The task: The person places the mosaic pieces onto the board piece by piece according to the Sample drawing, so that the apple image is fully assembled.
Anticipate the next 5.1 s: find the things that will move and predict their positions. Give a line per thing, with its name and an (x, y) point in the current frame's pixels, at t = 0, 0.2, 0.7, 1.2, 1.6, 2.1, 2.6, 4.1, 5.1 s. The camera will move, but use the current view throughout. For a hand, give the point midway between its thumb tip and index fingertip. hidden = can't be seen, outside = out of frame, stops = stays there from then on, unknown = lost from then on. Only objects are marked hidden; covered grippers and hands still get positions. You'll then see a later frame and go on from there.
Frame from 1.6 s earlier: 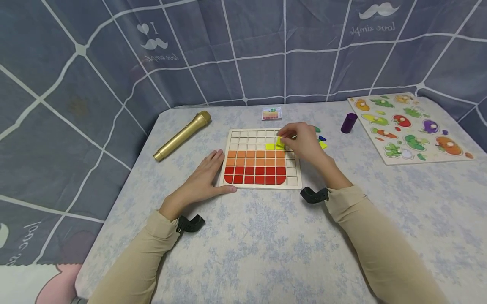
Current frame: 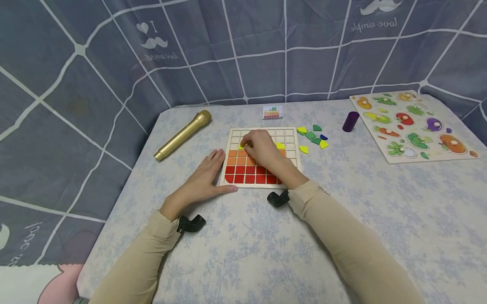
yellow mosaic piece: (304, 149) (304, 149) (304, 149) (303, 149) (304, 148) (282, 137) (260, 145) stops
right hand: (240, 146) (243, 145) (282, 142) (301, 150) (300, 150) (278, 137) (257, 140) (317, 141) (325, 147)

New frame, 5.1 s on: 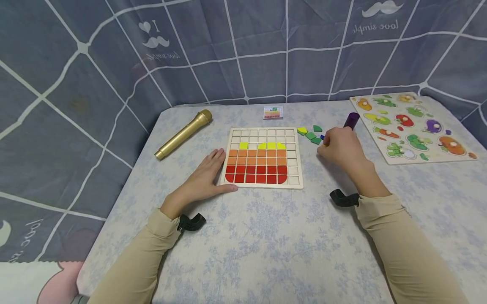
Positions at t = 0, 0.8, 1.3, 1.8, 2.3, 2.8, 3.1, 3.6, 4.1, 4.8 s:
yellow mosaic piece: hidden (305, 146) (278, 141) (256, 142) (252, 146) stops
right hand: (325, 147) (306, 146) (280, 140) (256, 142) (253, 142) (255, 143) (243, 141) (261, 144) (287, 130) (300, 131)

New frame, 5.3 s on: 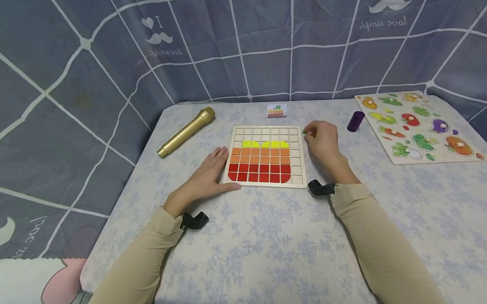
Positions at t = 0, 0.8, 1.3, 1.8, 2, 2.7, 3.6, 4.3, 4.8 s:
yellow mosaic piece: (309, 133) (311, 136) (299, 134) (263, 138) (250, 141) (237, 145) stops
right hand: (304, 133) (306, 137) (297, 131) (261, 134) (249, 136) (236, 142) (284, 134) (315, 136) (308, 134)

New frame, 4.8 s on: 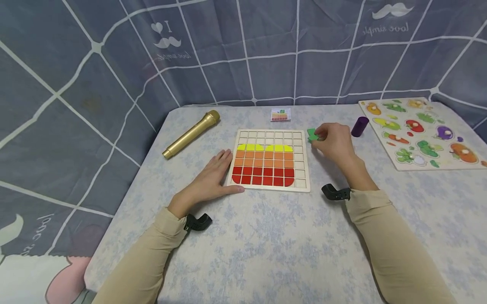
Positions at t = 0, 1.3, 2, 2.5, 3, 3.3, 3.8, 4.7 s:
green square mosaic piece: (314, 138) (268, 141) stops
green square mosaic piece: (311, 132) (311, 132) (314, 131) (312, 133) (311, 133) (309, 133) (292, 136) (279, 135)
right hand: (312, 137) (269, 141) (305, 128) (308, 132) (310, 132) (309, 130) (291, 135) (279, 135)

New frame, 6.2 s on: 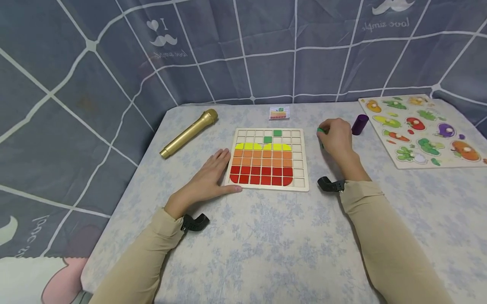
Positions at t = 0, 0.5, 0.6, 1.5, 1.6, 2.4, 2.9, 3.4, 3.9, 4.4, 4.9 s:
green quarter-circle mosaic piece: (320, 130) (319, 130) (318, 130) (278, 139) stops
dark blue mosaic piece: (331, 140) (331, 140) (331, 140) (331, 140) (331, 140) hidden hidden (330, 138) (326, 137) (307, 130) (267, 133)
right hand: (317, 129) (317, 130) (315, 129) (279, 135) (279, 136) (293, 129) (323, 134) (329, 139) (325, 139) (308, 127) (268, 131)

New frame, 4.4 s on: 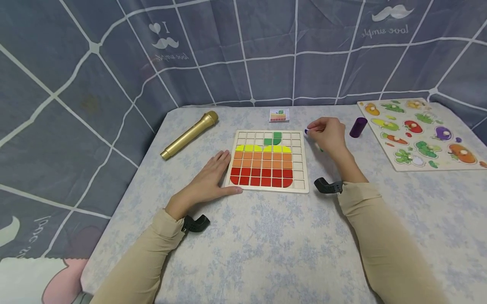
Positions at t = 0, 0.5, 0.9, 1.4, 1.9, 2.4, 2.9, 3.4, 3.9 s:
dark blue mosaic piece: (307, 132) (268, 135) (259, 141) stops
green quarter-circle mosaic piece: (322, 149) (322, 149) (322, 149) (322, 149) (322, 149) (323, 148) (324, 145) (323, 140) (314, 140)
right hand: (308, 129) (268, 133) (257, 138) (267, 135) (305, 134) (319, 142) (318, 146) (317, 143) (312, 136)

